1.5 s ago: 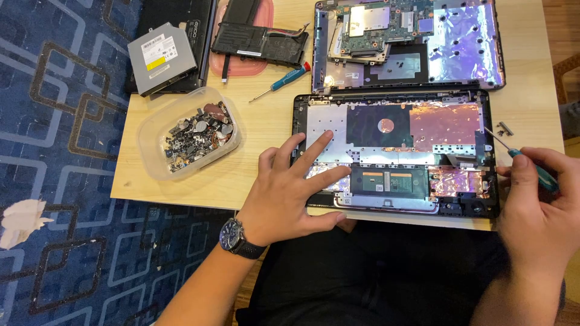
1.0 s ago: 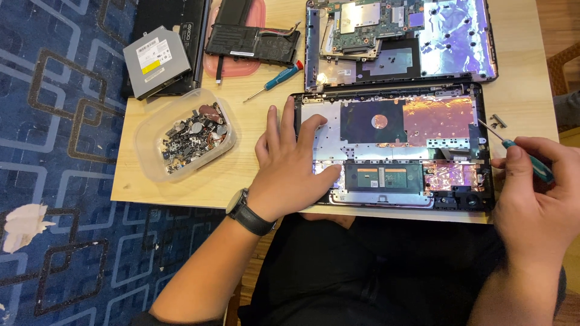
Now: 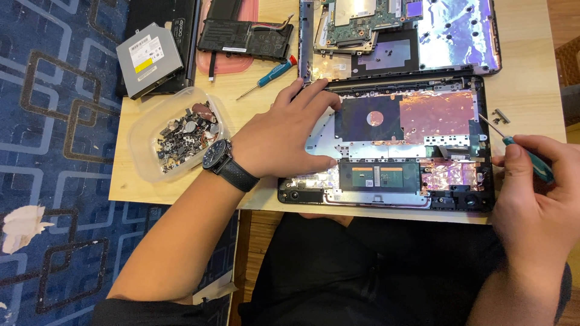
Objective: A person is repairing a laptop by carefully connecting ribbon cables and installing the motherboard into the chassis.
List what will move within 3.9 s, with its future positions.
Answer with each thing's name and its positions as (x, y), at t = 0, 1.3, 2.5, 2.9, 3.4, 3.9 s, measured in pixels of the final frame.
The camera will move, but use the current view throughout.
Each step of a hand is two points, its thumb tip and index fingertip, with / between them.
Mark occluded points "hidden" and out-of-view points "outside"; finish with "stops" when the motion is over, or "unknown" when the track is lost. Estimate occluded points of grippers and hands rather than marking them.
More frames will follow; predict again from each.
left hand: (330, 165)/(336, 115) (332, 163)/(318, 131) stops

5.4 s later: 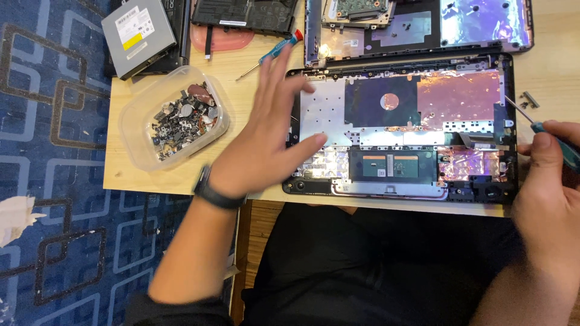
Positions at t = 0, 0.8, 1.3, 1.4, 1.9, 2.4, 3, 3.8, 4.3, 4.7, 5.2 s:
teal screwdriver with red cap: (546, 134) (554, 127) (554, 135) (547, 135) (545, 138) (544, 137) (546, 135) (544, 133) (542, 134) (542, 133) (461, 146)
left hand: (326, 136)/(316, 95) (315, 195)/(289, 151) (319, 195)/(298, 151) (319, 197)/(295, 155) (322, 194)/(297, 153) (320, 195)/(296, 143) (319, 194)/(288, 151) (323, 193)/(288, 151) (323, 194)/(297, 153) (321, 195)/(293, 152) (322, 194)/(290, 136)
right hand: (545, 136)/(546, 126) (559, 143)/(535, 155) (552, 138)/(554, 129) (547, 131)/(546, 131) (540, 133)/(542, 127) (541, 134)/(541, 127) (543, 136)/(544, 127) (547, 142)/(546, 130) stops

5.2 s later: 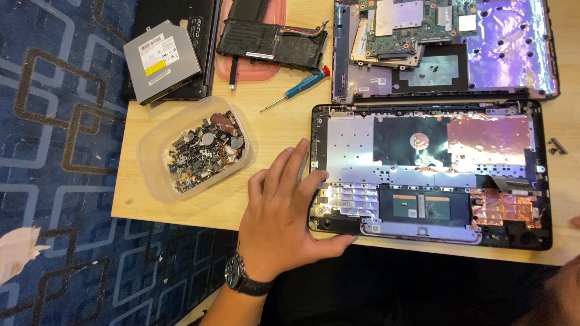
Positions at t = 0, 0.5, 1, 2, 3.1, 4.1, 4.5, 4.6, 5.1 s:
teal screwdriver with red cap: (494, 187) (404, 200) (395, 197) outside outside outside (574, 217) (577, 215) (579, 213)
laptop keyboard chassis: (426, 173) (426, 173) (426, 173) (426, 173) (426, 173) (426, 173) (430, 173) (436, 178) (440, 182)
left hand: (355, 234)/(324, 173) (356, 226)/(318, 157) (354, 221)/(320, 157) (363, 230)/(322, 156) (379, 249)/(366, 168) (382, 242)/(363, 167) (418, 260)/(366, 152) (415, 258)/(381, 160) (417, 259)/(387, 168)

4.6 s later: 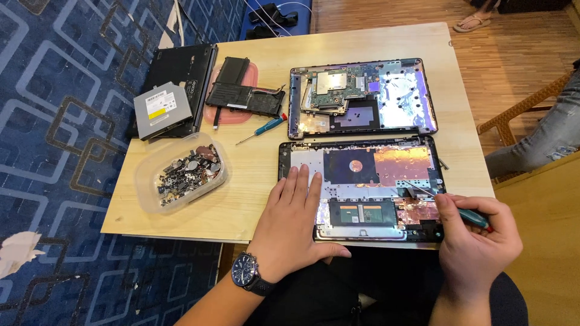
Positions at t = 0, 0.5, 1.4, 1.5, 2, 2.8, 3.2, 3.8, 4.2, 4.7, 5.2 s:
teal screwdriver with red cap: (452, 208) (454, 207) (448, 208) (447, 207) (443, 206) (441, 207) (440, 206) stops
black insulating film with round hole: (351, 166) (351, 166) (353, 164) (353, 164) (353, 164) (355, 164) (355, 164) (355, 164) (367, 160) (355, 164) (353, 164)
left hand: (350, 254)/(318, 175) (347, 251)/(322, 181) (375, 227)/(357, 170) (373, 226)/(359, 172) (368, 201)/(348, 145) (345, 158)/(337, 147) (347, 157)/(332, 149) (347, 154)/(327, 147) (347, 169)/(363, 152) (334, 152)/(335, 132) (354, 203)/(352, 160)
right hand: (443, 192)/(459, 204) (439, 195)/(457, 200) (432, 197)/(448, 200) (431, 197)/(447, 200) (429, 197)/(445, 200) (426, 197)/(439, 200) (424, 196)/(437, 200) stops

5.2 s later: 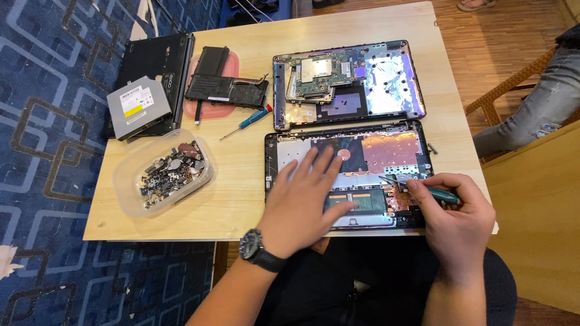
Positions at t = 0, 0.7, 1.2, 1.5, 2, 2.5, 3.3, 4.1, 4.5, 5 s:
teal screwdriver with red cap: (428, 190) (428, 191) (428, 191) (429, 190) (461, 183) (459, 127) (430, 61) (405, 260) (413, 262) (454, 246)
green laptop motherboard: (326, 72) (326, 72) (326, 72) (326, 72) (326, 72) (326, 72) (359, 54) (395, 171) (399, 171) (405, 165)
left hand: (345, 193)/(341, 149) (379, 201)/(360, 147) (377, 203)/(359, 146) (375, 212)/(358, 141) (291, 217)/(278, 170) (292, 216)/(278, 174) (281, 208)/(268, 173) (290, 214)/(276, 171) (386, 226)/(395, 135) (392, 215)/(402, 138)
right hand: (412, 181)/(424, 185) (412, 182)/(424, 186) (411, 182)/(423, 186) (413, 182)/(423, 186) (464, 177)/(498, 176) (429, 129)/(429, 109) (408, 54)/(411, 61) (405, 209)/(404, 218) (409, 217)/(402, 217) (431, 221)/(423, 213)

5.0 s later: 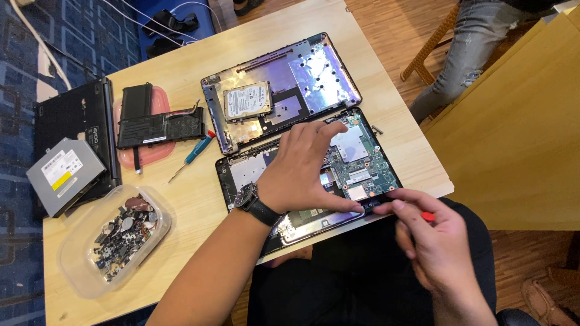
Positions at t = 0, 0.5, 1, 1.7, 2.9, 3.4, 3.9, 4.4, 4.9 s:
teal screwdriver with red cap: (424, 220) (394, 191) (397, 183) (406, 193) (408, 197) (408, 196) (438, 208) hidden hidden
left hand: (359, 211)/(346, 132) (358, 192)/(342, 127) (360, 197)/(343, 128) (360, 204)/(344, 131) (362, 206)/(344, 130) (362, 174)/(356, 173) (357, 172)/(349, 175) stops
right hand: (397, 203)/(388, 196) (367, 184)/(371, 191) (372, 183)/(365, 176) (374, 181)/(367, 178) (374, 184)/(383, 171) (372, 184)/(382, 171) (399, 191)/(406, 171) (355, 202)/(389, 162) (354, 197)/(395, 185)

